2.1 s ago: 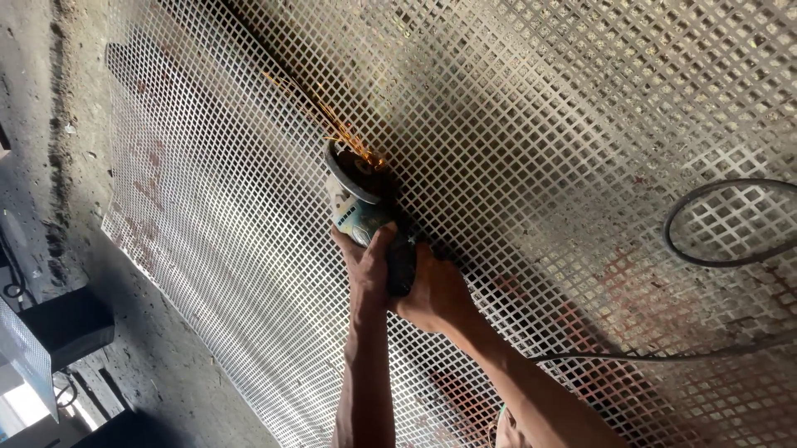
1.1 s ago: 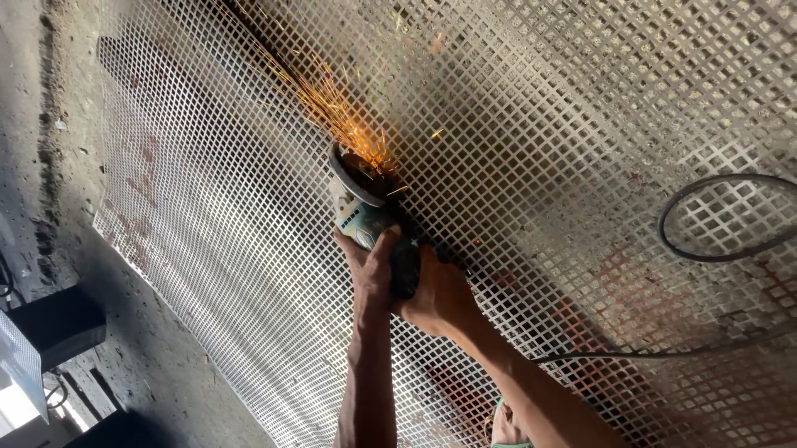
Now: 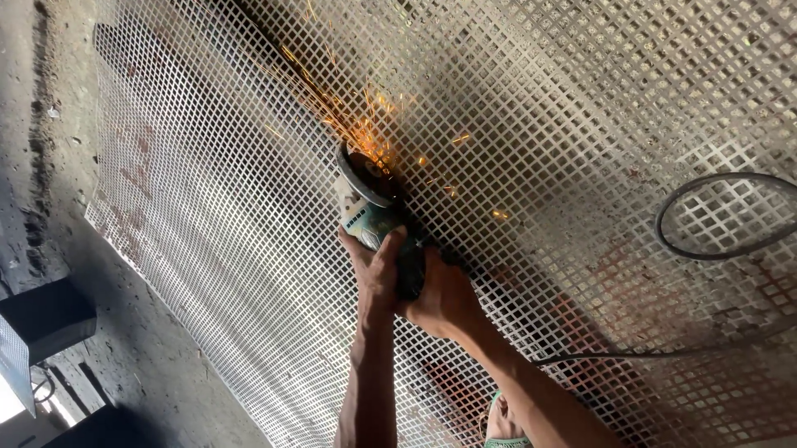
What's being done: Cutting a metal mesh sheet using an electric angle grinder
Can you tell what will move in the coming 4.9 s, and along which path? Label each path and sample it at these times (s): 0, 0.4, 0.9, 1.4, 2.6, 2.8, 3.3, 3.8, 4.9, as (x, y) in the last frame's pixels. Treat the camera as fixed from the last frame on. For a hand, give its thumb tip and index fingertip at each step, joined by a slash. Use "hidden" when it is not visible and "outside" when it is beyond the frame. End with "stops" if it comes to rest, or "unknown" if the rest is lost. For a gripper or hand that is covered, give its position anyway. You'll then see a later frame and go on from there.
teal corded angle grinder: (379, 221) (379, 222) (382, 224) (386, 226) (392, 235) (393, 235) (396, 234) (396, 237) (402, 241)
left hand: (413, 222)/(360, 211) (415, 223)/(362, 212) (419, 221)/(360, 214) (425, 224)/(364, 216) (429, 233)/(367, 224) (432, 234)/(370, 226) (432, 234)/(373, 227) (433, 235)/(375, 226) (439, 239)/(378, 231)
right hand: (415, 303)/(422, 248) (419, 305)/(420, 251) (422, 310)/(426, 255) (419, 309)/(429, 258) (414, 313)/(437, 260) (424, 315)/(441, 261) (432, 311)/(438, 253) (417, 316)/(442, 264) (418, 321)/(447, 269)

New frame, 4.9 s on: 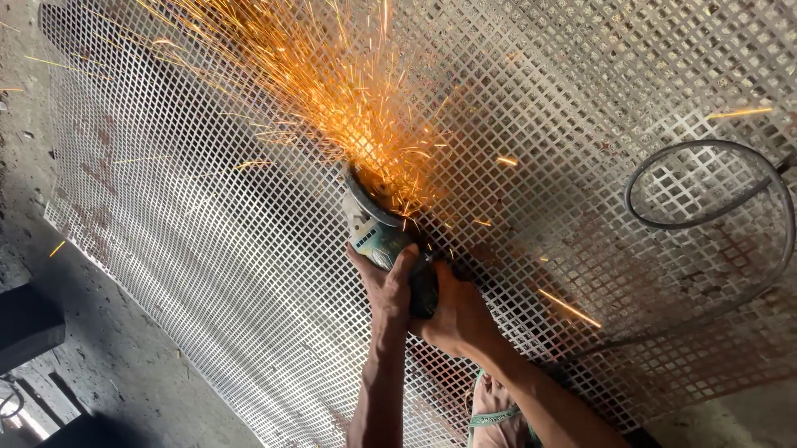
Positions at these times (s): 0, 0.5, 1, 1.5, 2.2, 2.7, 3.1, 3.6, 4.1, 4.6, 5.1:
teal corded angle grinder: (389, 239) (393, 238) (394, 237) (394, 237) (395, 238) (397, 239) (399, 243) (402, 244) (404, 245) (407, 249) (409, 250)
left hand: (428, 237)/(363, 229) (430, 239)/(363, 230) (431, 238)/(363, 229) (428, 243)/(369, 229) (433, 242)/(364, 231) (434, 244)/(367, 230) (434, 243)/(369, 233) (433, 254)/(379, 233) (442, 249)/(376, 235) stops
right hand: (408, 319)/(434, 266) (420, 324)/(433, 261) (417, 322)/(435, 262) (411, 320)/(438, 267) (413, 321)/(441, 263) (417, 321)/(443, 262) (423, 321)/(444, 266) (428, 320)/(447, 265) (430, 320)/(448, 266) (429, 325)/(450, 268) (429, 326)/(455, 271)

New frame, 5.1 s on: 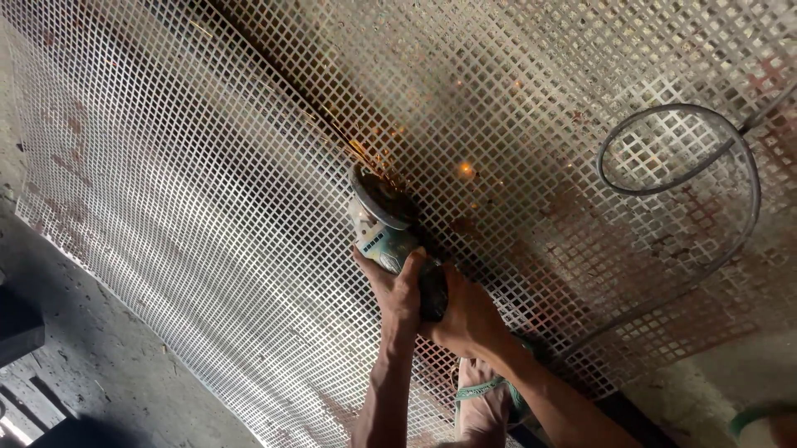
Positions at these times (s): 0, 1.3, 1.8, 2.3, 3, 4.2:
teal corded angle grinder: (396, 244) (399, 247) (400, 252) (403, 254) stops
left hand: (433, 245)/(367, 233) (438, 248)/(375, 235) (437, 249)/(374, 240) (438, 255)/(376, 242) (439, 258)/(379, 244) (443, 258)/(382, 242)
right hand: (417, 319)/(442, 265) (416, 329)/(441, 278) (421, 330)/(442, 282) (428, 335)/(445, 286) stops

